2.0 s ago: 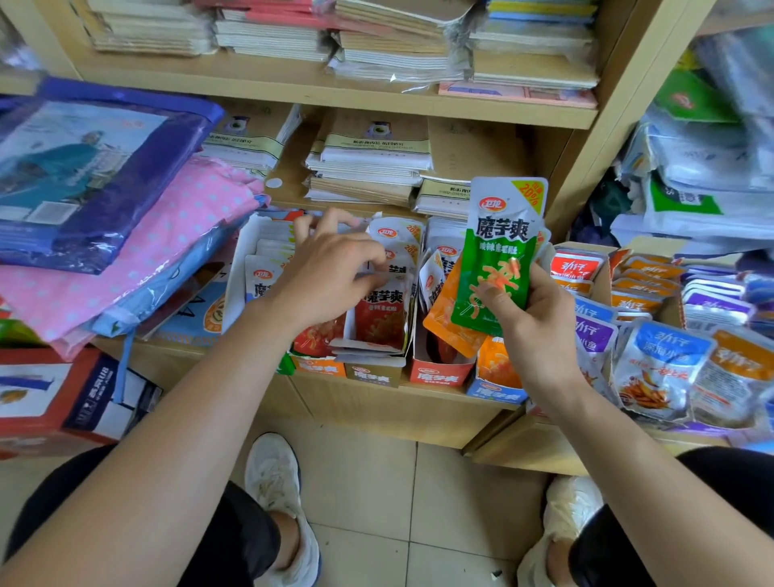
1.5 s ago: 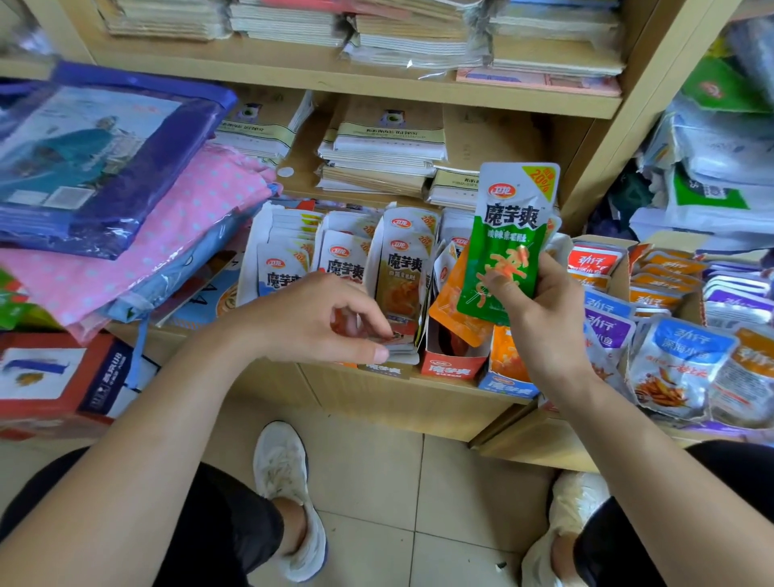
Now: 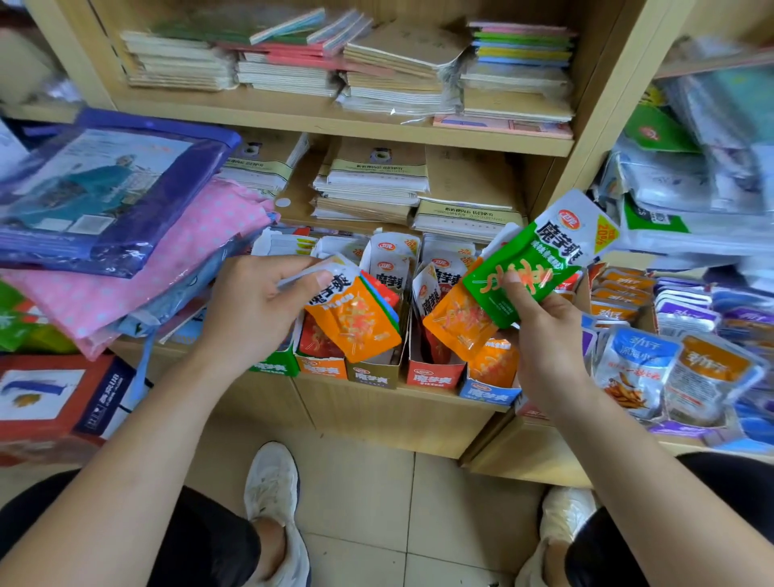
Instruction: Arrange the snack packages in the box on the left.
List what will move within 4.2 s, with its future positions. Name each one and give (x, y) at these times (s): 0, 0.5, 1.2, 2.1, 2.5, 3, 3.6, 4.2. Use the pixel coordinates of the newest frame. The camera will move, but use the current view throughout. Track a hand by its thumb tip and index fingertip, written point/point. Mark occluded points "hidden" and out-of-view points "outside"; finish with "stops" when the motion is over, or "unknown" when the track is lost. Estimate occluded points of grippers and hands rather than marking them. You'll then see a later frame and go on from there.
green snack packet: (541, 259) (513, 266) (382, 200) (333, 284) (280, 265) (273, 301) (267, 323) (267, 323)
orange snack packet: (464, 315) (439, 311) (340, 272) (320, 320) (334, 284) stops
orange snack packet: (348, 310) (302, 266) (190, 255) (191, 255) (138, 245) (161, 246) (319, 320) (399, 360)
green snack packet: (385, 307) hidden hidden hidden hidden hidden (367, 315) (445, 340)
blue snack packet: (389, 299) hidden hidden hidden hidden hidden (369, 306) hidden
red snack packet: (387, 288) (325, 241) hidden hidden hidden hidden (376, 302) hidden
left hand: (324, 266)/(337, 269) (249, 237)/(257, 256) (126, 239)/(150, 262) (129, 237)/(152, 253) (68, 236)/(98, 258) (96, 233)/(104, 232) (288, 273)/(290, 291) (387, 313)/(388, 306)
right hand: (509, 273)/(501, 277) (487, 289)/(482, 285) (363, 227)/(373, 246) (340, 300)/(346, 290) (289, 279)/(283, 274) (254, 366)/(273, 342) (339, 349)/(344, 287) (415, 385)/(411, 340)

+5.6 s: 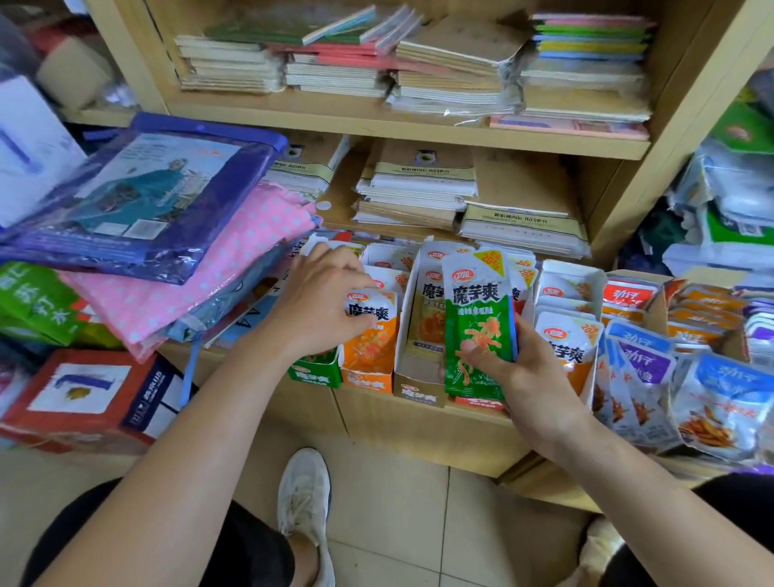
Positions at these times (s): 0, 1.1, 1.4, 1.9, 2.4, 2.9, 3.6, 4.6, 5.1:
orange snack packet: hidden (355, 276) (365, 295) (358, 276) (386, 316) (387, 305) (385, 329) (446, 277) (442, 285)
orange snack packet: (370, 330) (337, 291) (354, 326) (349, 314) (361, 324) (354, 312) (356, 319) (453, 240) (448, 252)
green snack packet: (479, 327) (473, 319) (471, 319) (480, 320) (479, 321) (489, 317) (477, 319) (513, 233) (509, 244)
left hand: (373, 312)/(375, 280) (322, 269)/(297, 281) (353, 301)/(348, 276) (333, 310)/(313, 318) (358, 308)/(341, 272) (358, 293)/(336, 284) (356, 304)/(340, 274) (376, 337)/(391, 282) (381, 329)/(385, 289)
right hand: (465, 343)/(468, 313) (458, 338)/(463, 312) (456, 339)/(462, 314) (465, 339)/(469, 312) (466, 342)/(470, 314) (474, 335)/(471, 316) (464, 338)/(461, 321) (494, 258)/(487, 242) (488, 268)/(482, 255)

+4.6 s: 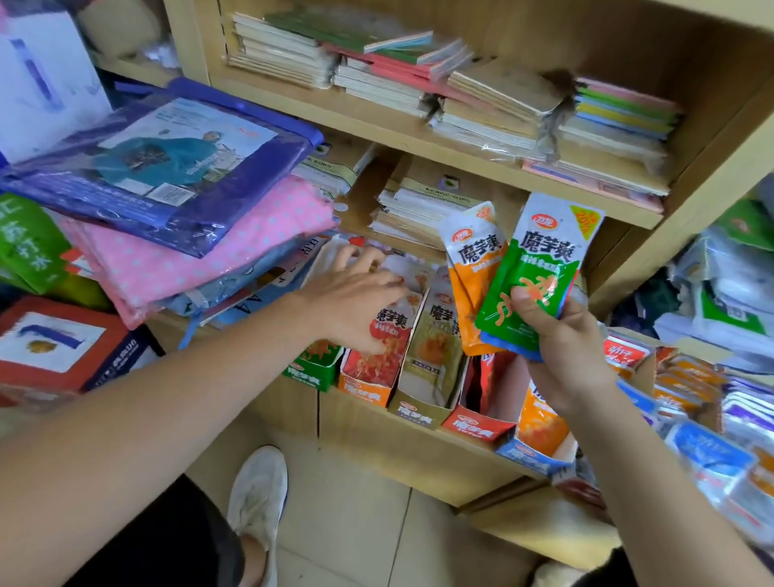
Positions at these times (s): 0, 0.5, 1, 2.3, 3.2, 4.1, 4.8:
orange snack packet: (464, 303) (457, 309) (457, 313) (448, 313) (449, 314) (446, 315) (428, 351)
orange snack packet: (479, 269) (470, 279) (468, 278) (458, 279) (460, 279) (455, 280) (447, 309)
green snack packet: (539, 274) (531, 282) (527, 285) (517, 286) (516, 285) (512, 286) (512, 323)
blue snack packet: (508, 347) (499, 354) (497, 355) (489, 356) (490, 357) (488, 358) (479, 405)
stack of assorted snack packets: (383, 339) (385, 336) (391, 342) (361, 377) (373, 360) (350, 357) (351, 374)
left hand: (379, 347)/(402, 296) (386, 340)/(396, 301) (405, 307)/(399, 308) (393, 308)/(396, 292) (373, 317)/(371, 327) (371, 339)/(384, 291) (378, 296)/(381, 295)
right hand: (515, 294)/(512, 277) (507, 302)/(501, 288) (505, 303)/(503, 289) (496, 305)/(495, 293) (496, 304)/(497, 292) (491, 307)/(489, 294) (490, 346)/(486, 328)

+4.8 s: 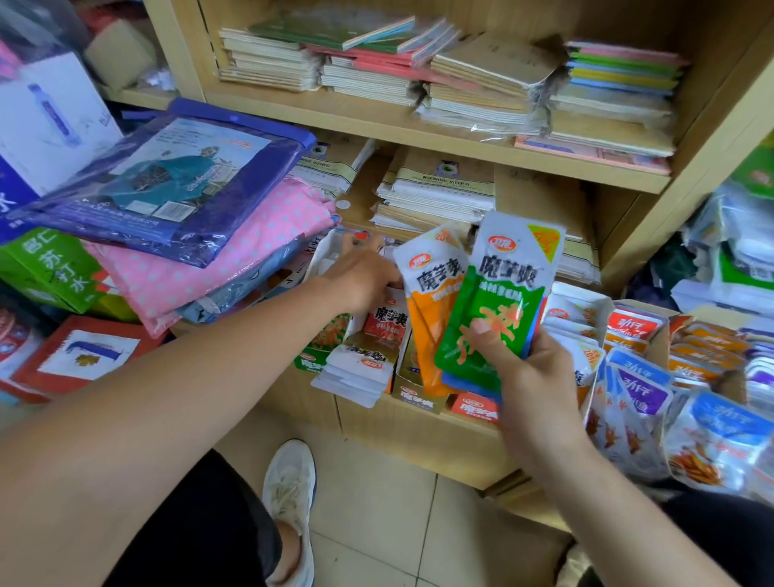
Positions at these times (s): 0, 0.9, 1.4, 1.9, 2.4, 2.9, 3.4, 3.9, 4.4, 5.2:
orange snack packet: (420, 339) (392, 347) (395, 341) (427, 312) hidden hidden hidden hidden hidden hidden
orange snack packet: (435, 297) (431, 312) (428, 315) (455, 275) (407, 275) (396, 301) (398, 288) stops
green snack packet: (499, 305) (468, 358) (458, 354) (495, 307) (478, 306) (502, 312) (490, 325) (488, 325) (489, 325) (465, 323)
blue snack packet: (472, 387) (408, 400) hidden hidden hidden hidden hidden hidden hidden (464, 422)
dark red snack packet: hidden hidden hidden hidden hidden hidden (383, 335) (387, 289) (386, 307) hidden
left hand: (380, 289)/(383, 288) (355, 316)/(364, 321) (364, 406)/(384, 316) (365, 385)/(378, 338) (393, 254)/(397, 237) (384, 295)/(382, 280) (392, 360)/(392, 327) (367, 256)/(368, 262) (365, 299)/(383, 284) (458, 315)/(429, 279)
right hand: (478, 329)/(476, 312) (437, 355)/(440, 340) (429, 366)/(441, 343) (472, 322)/(482, 302) (458, 325)/(462, 300) (487, 329)/(490, 311) (477, 342)/(486, 320) (476, 340)/(488, 317) (477, 339)/(488, 318) (454, 353)/(452, 352)

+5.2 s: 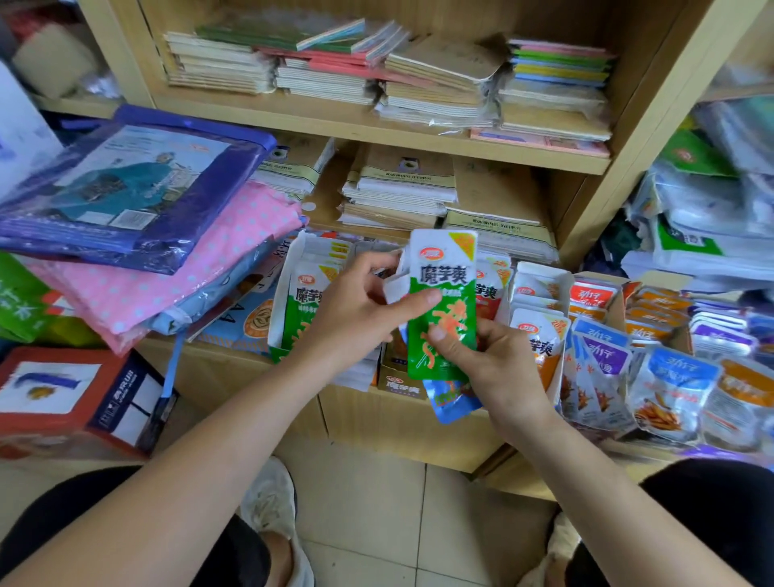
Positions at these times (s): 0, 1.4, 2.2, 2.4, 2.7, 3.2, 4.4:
green snack packet: (441, 304) (305, 319) (309, 310) stops
blue snack packet: (450, 397) (408, 289) (518, 290) (584, 292) (621, 309) (678, 299) (716, 311)
red snack packet: hidden (374, 271) (469, 277) (477, 259) (489, 334) (510, 330) (527, 308)
orange snack packet: (541, 345) (541, 345) (541, 345) (541, 345) (541, 345) (541, 345) (554, 375)
left hand: (434, 295)/(403, 265) (313, 310)/(313, 266) (459, 278)/(457, 235) (454, 263)/(452, 252) (455, 333)/(440, 321) (465, 324)/(478, 278) (562, 400)/(545, 377)
right hand: (434, 332)/(432, 334) (419, 288)/(419, 284) (515, 293)/(505, 282) (570, 291)/(568, 283) (607, 302)/(608, 307) (665, 295)/(659, 288) (680, 313)/(675, 315)

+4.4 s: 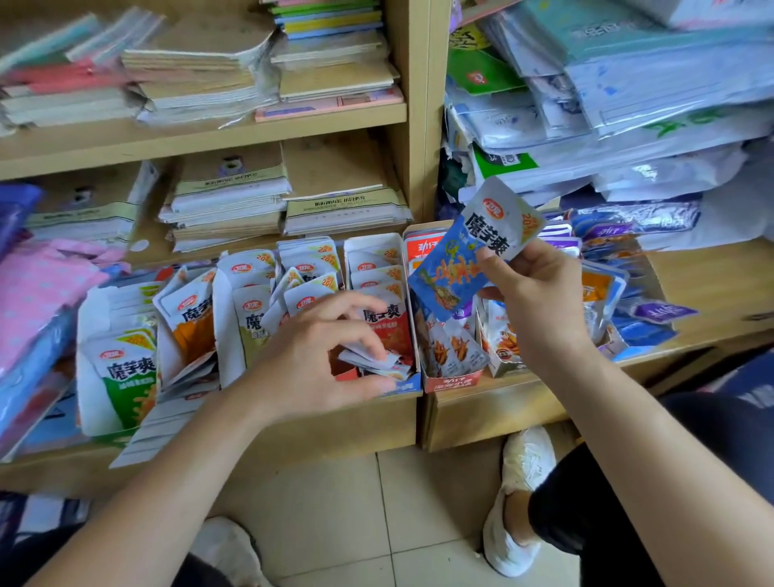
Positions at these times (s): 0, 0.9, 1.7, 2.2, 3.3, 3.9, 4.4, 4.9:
blue snack packet: (474, 248) (465, 238) (369, 299) stops
orange snack packet: (373, 361) (390, 348) (383, 384) (377, 355) (319, 342) (283, 325) (229, 299) (213, 289)
pair of red snack packets: (385, 324) hidden (381, 360) (374, 342) (344, 334) (340, 369) (373, 275) (390, 260)
left hand: (393, 380)/(382, 359) (410, 329)/(379, 322) (371, 386)/(379, 376) (340, 341)/(349, 340) (253, 317)/(248, 296) (218, 314)/(225, 297) (164, 294)/(162, 283) (150, 275)/(146, 279)
right hand: (485, 247)/(482, 251) (479, 240)/(477, 244) (423, 285)/(413, 270) (407, 367)/(399, 289) (362, 339)/(347, 304) (338, 345)/(333, 342) (390, 289)/(389, 279) (405, 278)/(407, 266)

